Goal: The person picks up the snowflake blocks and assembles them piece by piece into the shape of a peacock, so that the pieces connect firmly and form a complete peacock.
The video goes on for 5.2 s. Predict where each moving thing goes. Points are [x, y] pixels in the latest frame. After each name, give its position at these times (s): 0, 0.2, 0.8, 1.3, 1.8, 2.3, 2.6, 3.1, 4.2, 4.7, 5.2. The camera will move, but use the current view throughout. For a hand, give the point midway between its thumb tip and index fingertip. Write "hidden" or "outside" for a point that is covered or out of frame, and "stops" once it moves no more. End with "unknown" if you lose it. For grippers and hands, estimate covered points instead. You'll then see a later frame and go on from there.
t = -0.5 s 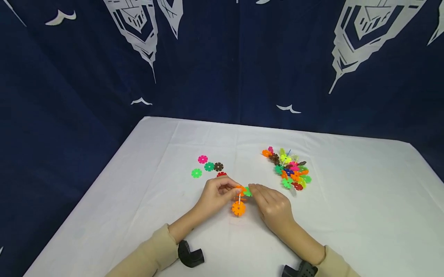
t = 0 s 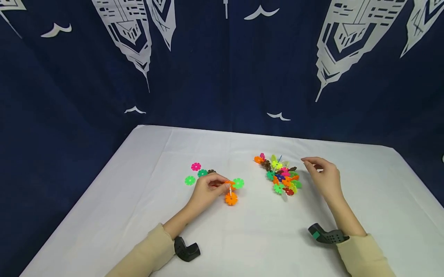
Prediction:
small orange, white and green snowflake block assembly: [233, 191] [235, 192] [246, 191] [257, 182] [255, 182] [237, 194] [233, 200] [232, 202] [229, 200] stops
large multicolored snowflake block peacock assembly: [280, 175] [280, 175] [280, 175] [278, 175] [272, 177] [253, 192] [250, 199] [248, 201] [246, 201] stops
left hand: [234, 186] [237, 184] [250, 181] [262, 174] [260, 172] [242, 185] [240, 191] [238, 194] [232, 195] [234, 195] [237, 196]
right hand: [305, 162] [305, 166] [301, 167] [296, 167] [287, 164] [269, 179] [267, 192] [259, 197] stops

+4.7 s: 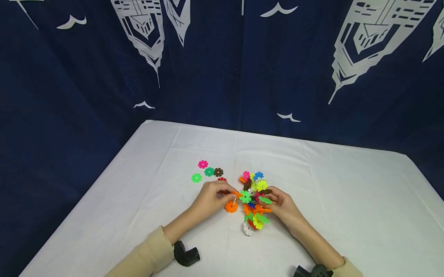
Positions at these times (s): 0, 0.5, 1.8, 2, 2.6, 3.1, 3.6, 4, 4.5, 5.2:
small orange, white and green snowflake block assembly: [237, 200] [237, 199] [238, 200] [238, 201] [237, 201] [237, 198] [249, 190] stops
large multicolored snowflake block peacock assembly: [255, 202] [254, 201] [256, 203] [256, 204] [254, 204] [254, 202] [266, 193] [267, 192] stops
left hand: [242, 196] [246, 197] [249, 198] [250, 199] [249, 198] [249, 197] [248, 191] [250, 188] [225, 172] [204, 174]
right hand: [266, 198] [265, 198] [271, 201] [268, 201] [265, 202] [264, 198] [277, 190] [280, 189] [281, 190] [283, 191]

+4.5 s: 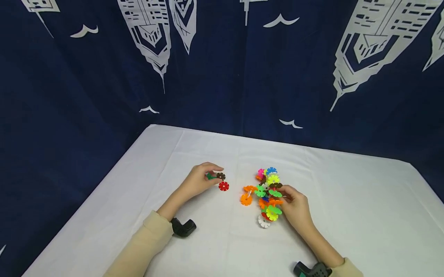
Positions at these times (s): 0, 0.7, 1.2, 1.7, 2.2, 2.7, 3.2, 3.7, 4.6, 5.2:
small orange, white and green snowflake block assembly: [252, 194] [253, 192] [268, 187] [277, 186] stops
large multicolored snowflake block peacock assembly: [268, 197] [271, 197] [278, 201] [284, 200] stops
light green snowflake block: [199, 182] [199, 182] [200, 182] [199, 183] [198, 182] [207, 182] [220, 188] [227, 208] stops
red snowflake block: [223, 186] [223, 186] [223, 186] [223, 186] [224, 186] [228, 188] [244, 191] [244, 208] [240, 207] [240, 208]
left hand: [227, 176] [206, 178] [207, 181] [204, 182] [204, 184] [212, 185] [227, 189] [234, 207] stops
right hand: [283, 195] [285, 196] [301, 201] unknown

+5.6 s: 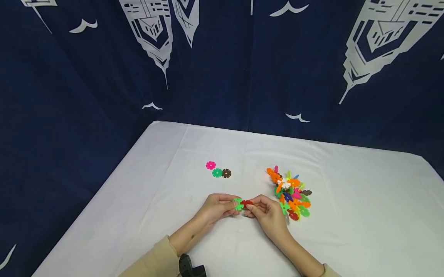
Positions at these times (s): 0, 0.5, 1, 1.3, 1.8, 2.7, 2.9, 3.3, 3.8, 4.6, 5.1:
light green snowflake block: [239, 205] [242, 203] [243, 205] [243, 207] [243, 208] [246, 202] [246, 201] [246, 201] [247, 200] [244, 207] [245, 209]
red snowflake block: [246, 202] [251, 199] [251, 199] [250, 200] [250, 200] [255, 198] [255, 199] [255, 198] [257, 198] [254, 204] [254, 207]
teal snowflake block: [217, 173] [217, 173] [217, 173] [217, 173] [215, 174] [224, 194] [227, 196] [232, 200] [233, 198] [235, 202] [235, 203]
left hand: [243, 202] [243, 203] [236, 190] [222, 172] [222, 175] [231, 193] [233, 195] [238, 198] [238, 200] [240, 206] [240, 206]
right hand: [251, 206] [255, 200] [254, 201] [254, 201] [253, 202] [257, 200] [257, 200] [258, 200] [259, 199] [248, 208] [248, 208]

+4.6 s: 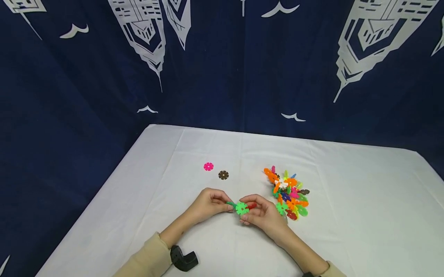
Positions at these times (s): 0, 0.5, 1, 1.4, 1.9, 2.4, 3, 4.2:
light green snowflake block: [241, 209] [242, 210] [243, 208] [241, 209] [241, 209] [239, 213] [239, 212] [239, 218]
red snowflake block: [252, 205] [252, 208] [253, 207] [251, 206] [251, 209] [249, 211] [249, 210] [248, 215]
teal snowflake block: [232, 204] [232, 205] [233, 205] [232, 203] [232, 205] [230, 206] [231, 208] [233, 213]
right hand: [246, 209] [245, 210] [245, 208] [244, 209] [244, 210] [243, 214] [242, 212] [240, 220]

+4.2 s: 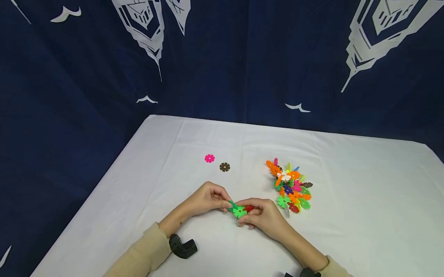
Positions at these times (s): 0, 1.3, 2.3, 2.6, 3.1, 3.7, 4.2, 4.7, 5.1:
light green snowflake block: [239, 212] [240, 200] [241, 196] [242, 194] [243, 197] [243, 197] [241, 194] [242, 196] [240, 201]
red snowflake block: [249, 209] [250, 203] [251, 201] [252, 199] [252, 201] [252, 202] [247, 190] [244, 191] [243, 195]
teal snowflake block: [234, 206] [236, 191] [239, 187] [241, 187] [241, 188] [240, 189] [241, 186] [239, 191] [236, 196]
pink snowflake block: [210, 158] [209, 163] [230, 198] [232, 196] [232, 198] [233, 200] [236, 198] [239, 204] [237, 208]
left hand: [235, 206] [217, 167] [238, 200] [239, 199] [240, 201] [241, 203] [244, 200] [236, 194] [230, 165]
right hand: [241, 213] [246, 201] [246, 196] [247, 196] [247, 197] [246, 199] [249, 194] [246, 198] [244, 201]

